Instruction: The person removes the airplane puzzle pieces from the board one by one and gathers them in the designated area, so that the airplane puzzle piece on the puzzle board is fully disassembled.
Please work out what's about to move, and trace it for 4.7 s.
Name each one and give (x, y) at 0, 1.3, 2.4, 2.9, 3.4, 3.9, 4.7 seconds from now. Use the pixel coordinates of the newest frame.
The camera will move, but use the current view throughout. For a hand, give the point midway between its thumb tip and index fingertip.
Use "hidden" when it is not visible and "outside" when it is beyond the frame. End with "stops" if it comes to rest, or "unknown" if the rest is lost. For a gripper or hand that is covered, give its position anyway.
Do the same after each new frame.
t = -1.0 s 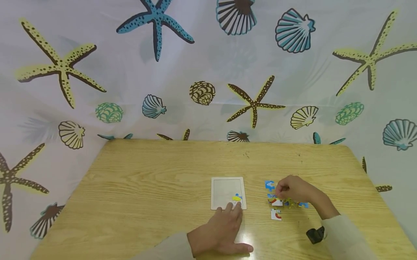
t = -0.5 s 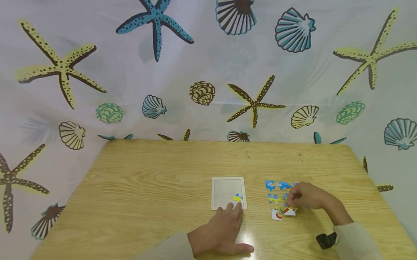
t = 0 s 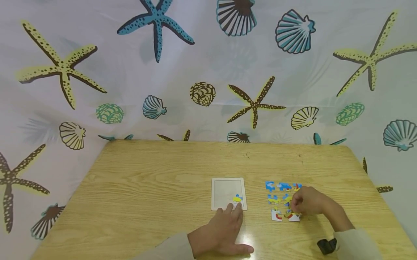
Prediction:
white, yellow and blue puzzle piece: (238, 201) (238, 201) (238, 201) (238, 201) (238, 202) (238, 201) (261, 197)
left hand: (233, 219) (232, 218) (229, 214) stops
right hand: (275, 201) (269, 196) (226, 192) (225, 193) (225, 192) (226, 189) (245, 184)

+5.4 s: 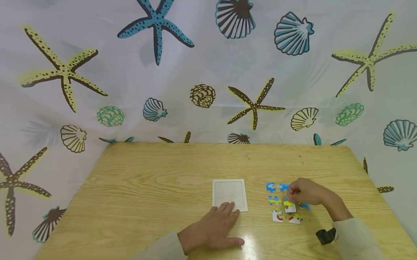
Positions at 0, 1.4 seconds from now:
white, yellow and blue puzzle piece: (290, 207) (310, 220)
right hand: (271, 191) (290, 205)

